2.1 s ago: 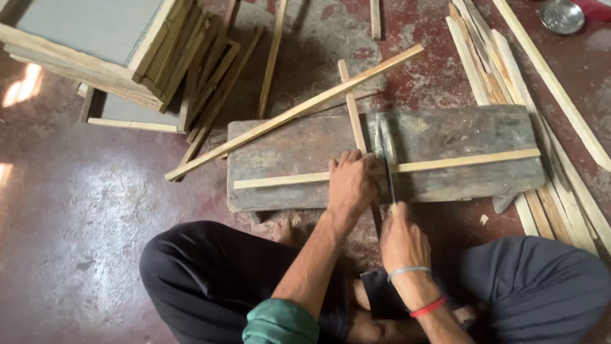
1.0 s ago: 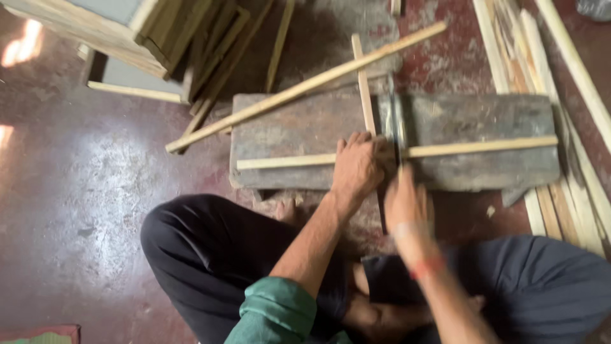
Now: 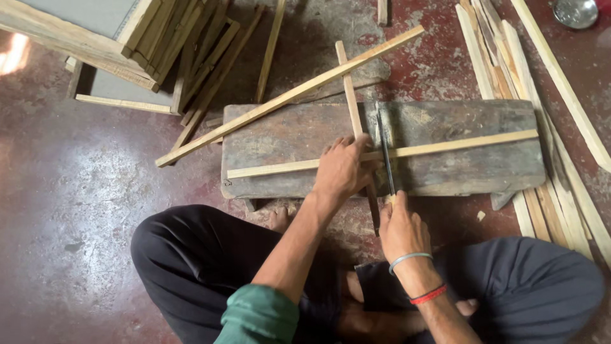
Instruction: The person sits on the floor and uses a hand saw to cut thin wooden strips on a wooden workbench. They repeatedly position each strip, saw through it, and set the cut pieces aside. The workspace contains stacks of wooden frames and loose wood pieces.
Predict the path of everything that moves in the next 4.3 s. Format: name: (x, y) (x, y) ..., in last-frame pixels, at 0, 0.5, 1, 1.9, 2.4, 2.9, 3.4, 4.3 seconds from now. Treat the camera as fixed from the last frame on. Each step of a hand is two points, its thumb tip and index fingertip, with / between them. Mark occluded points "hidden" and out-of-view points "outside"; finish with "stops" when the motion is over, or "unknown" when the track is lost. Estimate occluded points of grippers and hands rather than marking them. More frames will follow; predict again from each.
hand saw with wooden handle: (390, 180) (391, 173) (386, 171) (385, 143) (388, 177) (401, 175) (390, 136) (387, 168)
thin pale wooden strip: (384, 154) (387, 151) (384, 152) (390, 148) (386, 159) (401, 155) (396, 140) (381, 144)
left hand: (378, 163)/(371, 145) (373, 149)/(344, 166) (369, 151)/(340, 166) (371, 155)/(344, 170) (376, 147)/(346, 162) (377, 148)/(350, 170) (377, 149)/(350, 159) (368, 142)/(336, 150)
right hand: (387, 205)/(399, 196) (391, 204)/(397, 197) (389, 189)/(393, 188) (396, 180)/(394, 170) (401, 200)/(398, 182) (403, 202)/(405, 184) (399, 185)/(400, 170) (394, 198)/(397, 182)

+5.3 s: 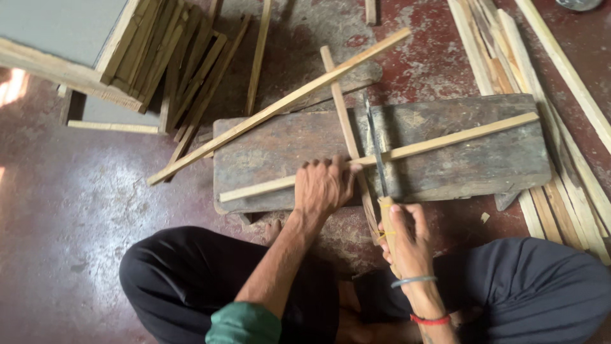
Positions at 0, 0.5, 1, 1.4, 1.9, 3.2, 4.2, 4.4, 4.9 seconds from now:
hand saw with wooden handle: (383, 185) (382, 191) (384, 190) (380, 175) (378, 162) (381, 146) (381, 179) (375, 174) (383, 189)
thin pale wooden strip: (380, 158) (378, 164) (380, 166) (379, 158) (378, 154) (388, 146) (382, 159) (374, 154) (388, 148)
left hand: (355, 162)/(337, 168) (359, 175)/(336, 179) (357, 176)/(339, 169) (361, 179)/(340, 170) (357, 171)/(336, 167) (356, 166)/(334, 167) (352, 172)/(332, 168) (355, 167)/(332, 165) (343, 167)/(328, 169)
right hand: (393, 207)/(390, 213) (395, 218)/(394, 223) (395, 210)/(395, 212) (389, 196)/(386, 201) (392, 191)/(392, 197) (394, 184)/(397, 182) (388, 197)/(384, 199) (390, 183)/(395, 179) (390, 210)/(388, 210)

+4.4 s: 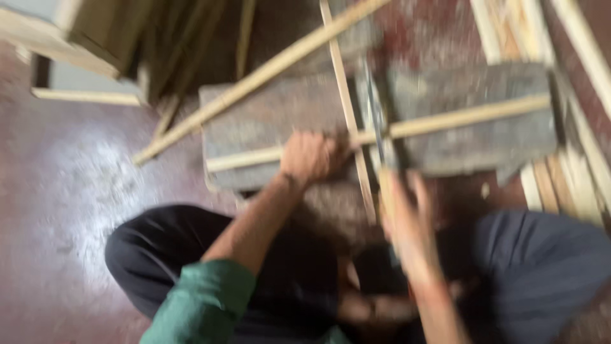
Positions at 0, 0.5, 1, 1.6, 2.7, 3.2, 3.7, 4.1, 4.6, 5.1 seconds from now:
hand saw with wooden handle: (382, 156) (390, 172) (383, 132) (389, 115) (383, 174) (381, 180) (381, 183) (382, 181) (381, 172) (379, 169)
thin pale wooden strip: (381, 133) (396, 127) (389, 130) (396, 126) (387, 145) (380, 153) (381, 154) (390, 153) (389, 145) (389, 144)
left hand: (360, 147)/(335, 143) (347, 146)/(330, 147) (372, 146)/(351, 138) (357, 154)/(335, 147) (356, 154)/(335, 148) (353, 148)/(341, 145) (338, 130)/(318, 112) (343, 121)/(322, 83) (342, 116)/(320, 77) (344, 110)/(322, 71)
right hand: (398, 166)/(403, 162) (396, 194)/(393, 193) (395, 158)/(394, 160) (404, 156)/(414, 152) (396, 196)/(393, 198) (383, 208)/(387, 203) (382, 210)/(388, 205) (381, 209)/(388, 203) (382, 196)/(382, 199) (377, 176)/(379, 185)

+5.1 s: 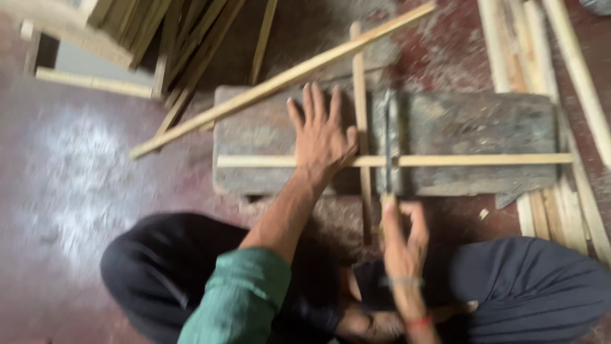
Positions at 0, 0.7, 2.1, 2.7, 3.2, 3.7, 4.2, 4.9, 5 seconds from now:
hand saw with wooden handle: (389, 187) (384, 162) (382, 150) (382, 147) (383, 158) (384, 177) (375, 126) (382, 182) (383, 154)
thin pale wooden strip: (395, 161) (390, 153) (388, 145) (384, 139) (388, 142) (385, 143) (381, 135) (384, 146) (385, 141)
left hand: (351, 124)/(332, 83) (351, 123)/(328, 83) (348, 116)/(329, 79) stops
right hand: (388, 195)/(387, 203) (385, 192)/(382, 196) (388, 182)/(384, 191) (389, 184)/(387, 189) (384, 185)/(382, 190) (386, 182)/(382, 186) (385, 173)/(384, 177) (383, 179)/(381, 182) (384, 181)/(382, 186)

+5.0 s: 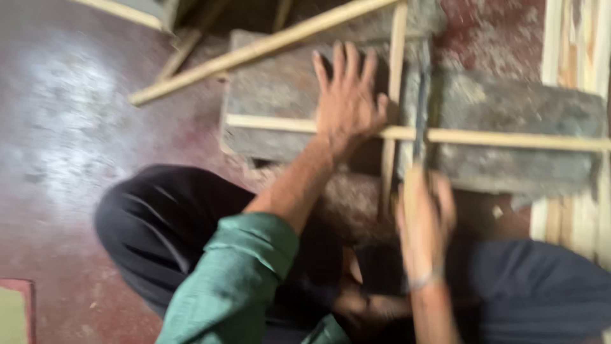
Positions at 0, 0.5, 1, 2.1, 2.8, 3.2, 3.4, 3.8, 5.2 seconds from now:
hand saw with wooden handle: (419, 151) (414, 174) (420, 120) (417, 175) (421, 159) (423, 112) (420, 151) (422, 120) (415, 166)
thin pale wooden strip: (421, 135) (418, 131) (421, 128) (421, 136) (421, 128) (423, 119) (421, 126) (422, 124) (419, 122)
left hand: (383, 95)/(366, 47) (385, 93)/(368, 45) (382, 96)/(363, 50) (386, 87)/(370, 36) (386, 86)/(366, 34) (383, 90)/(364, 43) (383, 89)/(362, 42) (380, 92)/(361, 47) (381, 74)/(363, 29)
right hand: (416, 183)/(411, 187) (421, 176)/(416, 179) (423, 171)/(413, 174) (420, 183)/(417, 179) (421, 171)/(417, 172) (427, 157)/(421, 162) (422, 178)/(418, 180) (425, 159)/(421, 163) (418, 172)/(418, 174)

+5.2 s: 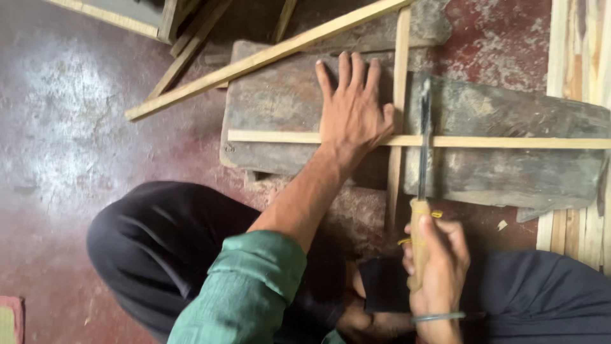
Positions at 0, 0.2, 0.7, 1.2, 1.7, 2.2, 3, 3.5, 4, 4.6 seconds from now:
hand saw with wooden handle: (422, 187) (429, 145) (422, 144) (422, 187) (422, 168) (422, 198) (419, 146) (416, 177) (423, 149) (426, 141)
thin pale wooden strip: (426, 141) (430, 141) (423, 147) (426, 143) (424, 140) (424, 142) (414, 150) (419, 144) stops
left hand: (388, 92)/(372, 46) (392, 105)/(374, 59) (384, 117)/(366, 74) (390, 98)/(371, 50) (391, 106)/(371, 59) (390, 107)/(371, 65) (391, 114)/(370, 64) (386, 108)/(367, 51) (394, 114)/(376, 57) (388, 126)/(371, 73)
right hand: (426, 194)/(425, 195) (429, 189)/(423, 191) (426, 187)/(422, 185) (424, 198)/(420, 206) (428, 198)/(423, 205) (433, 241)/(428, 242) (424, 190)/(419, 194) (421, 186)/(417, 191) (422, 197)/(418, 198) (427, 197)/(422, 195)

